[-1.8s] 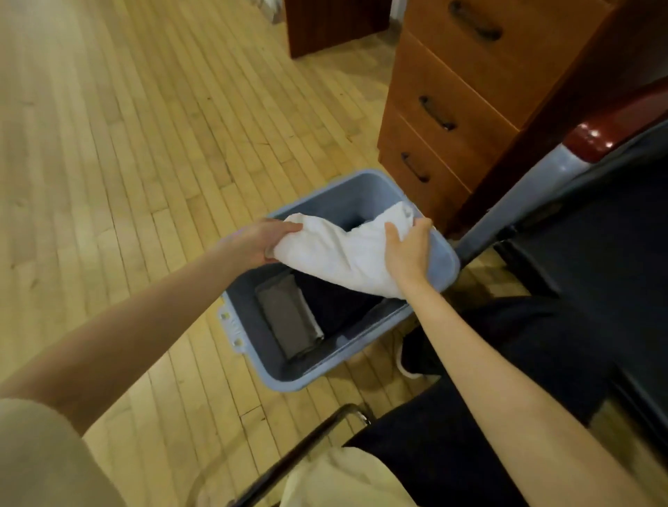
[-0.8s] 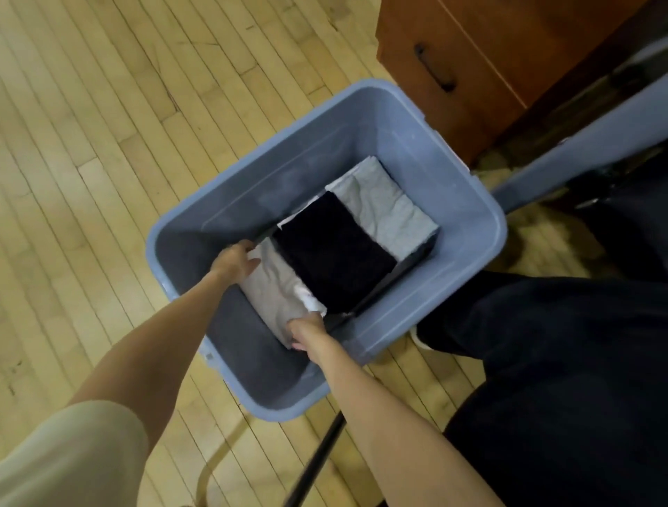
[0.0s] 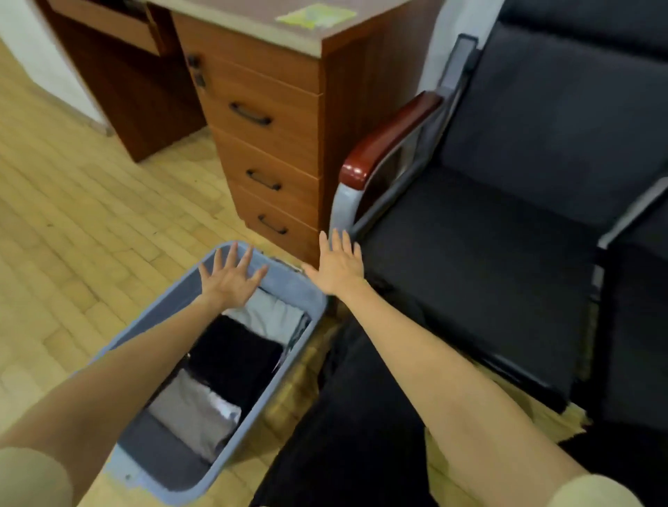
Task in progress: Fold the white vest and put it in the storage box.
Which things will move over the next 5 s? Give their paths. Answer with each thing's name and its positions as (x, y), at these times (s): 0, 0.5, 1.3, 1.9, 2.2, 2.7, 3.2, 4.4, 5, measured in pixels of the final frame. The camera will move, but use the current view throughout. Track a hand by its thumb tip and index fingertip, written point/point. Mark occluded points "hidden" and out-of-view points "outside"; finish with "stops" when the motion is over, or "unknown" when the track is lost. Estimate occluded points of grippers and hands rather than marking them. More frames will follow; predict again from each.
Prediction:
white vest: hidden outside outside outside outside outside outside (645, 240) (494, 284)
left hand: (266, 268)/(251, 245) (563, 229)/(547, 196) outside outside outside outside outside (592, 135)/(581, 134) (410, 262)/(404, 251)
right hand: (304, 261)/(325, 229) (590, 277)/(633, 262) outside outside outside outside outside outside (490, 266)/(486, 264)

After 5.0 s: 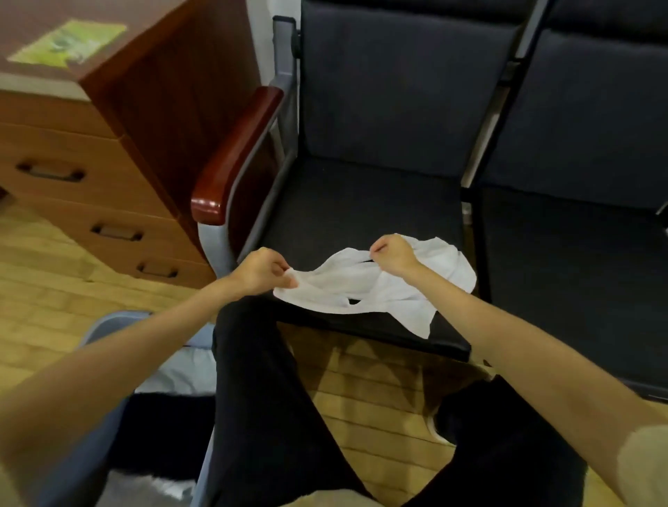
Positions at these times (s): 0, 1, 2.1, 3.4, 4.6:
white vest: (376, 282) (373, 286) (399, 240) (468, 128) (392, 231)
left hand: (297, 285)/(288, 274) (291, 291)/(288, 288) (320, 153)/(318, 164) outside (369, 84)/(373, 93)
right hand: (374, 256)/(371, 254) (349, 259)/(345, 261) (465, 165)/(455, 143) outside (452, 111)/(456, 110)

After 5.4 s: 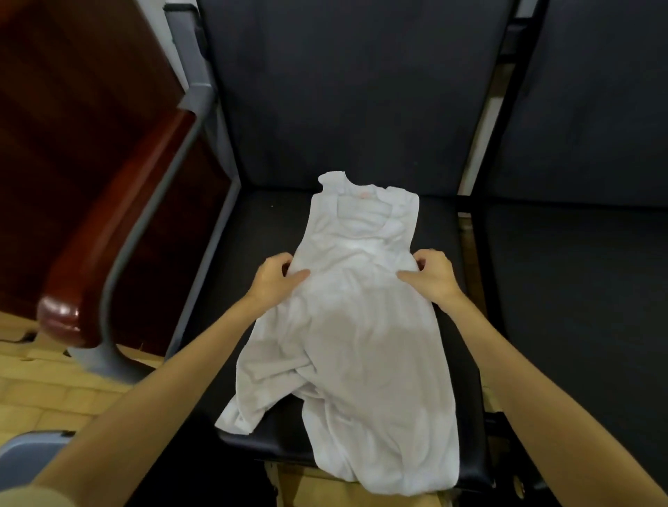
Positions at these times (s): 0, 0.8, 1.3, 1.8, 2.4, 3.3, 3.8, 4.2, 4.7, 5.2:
white vest: (355, 329) (354, 318) (356, 328) (355, 356) (352, 378) (355, 353) (359, 328) (356, 333) stops
left hand: (309, 271)/(297, 276) (270, 220)/(260, 199) (257, 345)/(236, 345) (231, 352)/(235, 360) (212, 420)/(205, 417) (287, 317)/(281, 292) (317, 291)/(305, 264) (289, 264)/(274, 243) (250, 240)/(248, 235) (320, 191)/(317, 168)
right hand: (398, 275)/(411, 277) (455, 243)/(450, 225) (447, 374)/(462, 376) (471, 401)/(480, 421) (496, 452)/(488, 467) (469, 316)/(468, 294) (461, 294)/(471, 289) (445, 274)/(455, 275) (460, 254)/(461, 240) (407, 206)/(410, 191)

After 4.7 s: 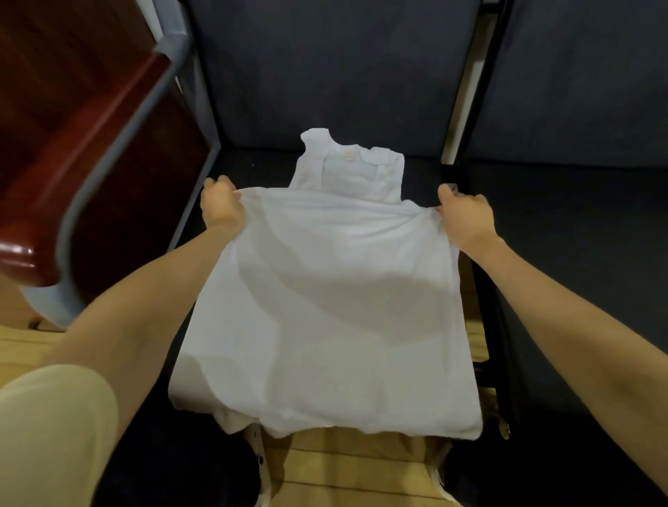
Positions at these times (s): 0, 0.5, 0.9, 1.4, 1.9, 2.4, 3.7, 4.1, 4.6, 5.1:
white vest: (334, 287) (338, 289) (336, 282) (337, 264) (325, 329) (327, 328) (329, 426) (317, 394) (328, 281) (336, 273)
left hand: (229, 196)/(228, 192) (303, 147)/(299, 124) (305, 125)/(304, 123) (289, 64)/(293, 63) (244, 195)/(248, 194) (251, 347)/(244, 314) (121, 441)/(117, 468) (99, 359)/(116, 348) (185, 215)/(188, 208) (238, 229)/(219, 209)
right hand: (446, 208)/(446, 194) (392, 162)/(395, 148) (381, 143)/(386, 141) (410, 84)/(405, 99) (416, 205)/(409, 209) (397, 350)/(403, 326) (540, 494)/(527, 479) (528, 378)/(519, 361) (461, 236)/(465, 226) (435, 234)/(451, 203)

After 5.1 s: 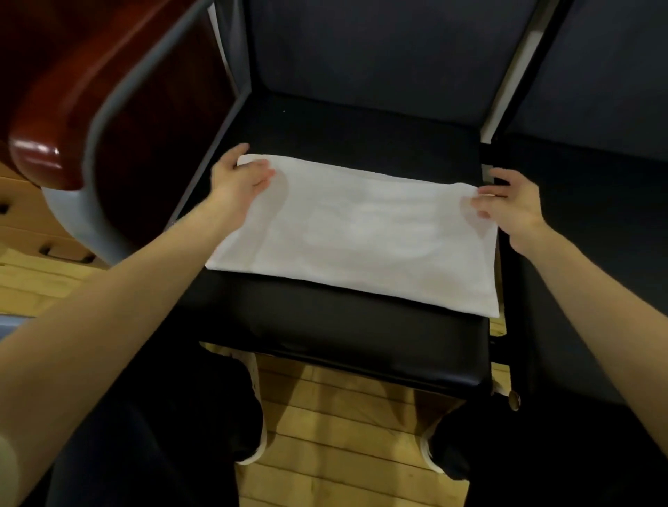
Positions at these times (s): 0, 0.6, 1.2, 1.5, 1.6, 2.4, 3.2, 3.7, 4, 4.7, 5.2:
white vest: (360, 230) (354, 226) (371, 286) (347, 268) (346, 263) (336, 251) (366, 291) (348, 265) (340, 263) (306, 272) outside
left hand: (266, 170)/(247, 148) (480, 321)/(479, 306) (422, 438)/(429, 436) (350, 345)/(351, 342) (328, 318)/(328, 317) (325, 318)/(335, 303) (350, 367)/(359, 355) (269, 275)/(272, 284) (259, 273)/(235, 278) (196, 257)/(178, 257) outside
right hand: (469, 202)/(490, 172) (454, 213)/(477, 206) (509, 315)/(521, 305) (482, 262)/(469, 257) (453, 243)/(444, 240) (429, 259)/(434, 244) (466, 249)/(476, 229) (371, 191)/(379, 198) (365, 226)/(391, 216) (361, 235)/(385, 247) outside

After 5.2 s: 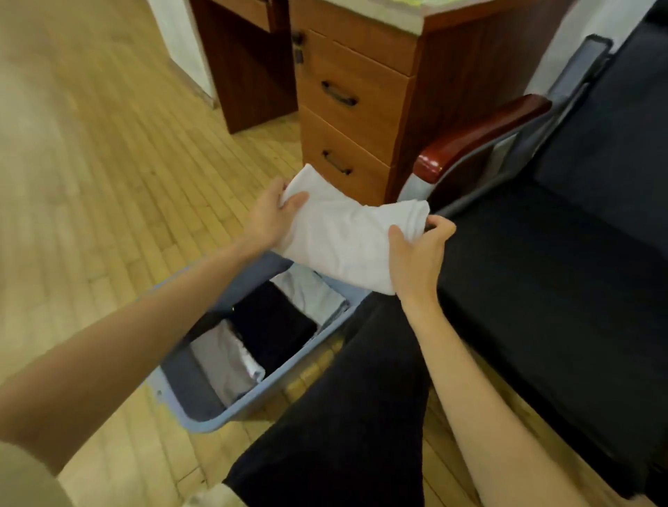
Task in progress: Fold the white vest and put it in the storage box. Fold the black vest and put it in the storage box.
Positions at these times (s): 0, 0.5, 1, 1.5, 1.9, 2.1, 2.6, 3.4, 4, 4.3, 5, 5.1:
white vest: (350, 235) (227, 307) (220, 351) (227, 359) (227, 359) (227, 359) hidden hidden hidden hidden hidden hidden
left hand: (303, 189)/(292, 197) (206, 274)/(206, 275) (206, 321)/(205, 317) (247, 282)/(247, 253) (381, 210)/(383, 174) (521, 230)/(531, 183) outside outside outside unknown
right hand: (395, 227)/(425, 215) (246, 316)/(242, 312) (219, 366)/(224, 364) (275, 280)/(292, 255) (458, 224)/(496, 190) (609, 277)/outside outside outside unknown

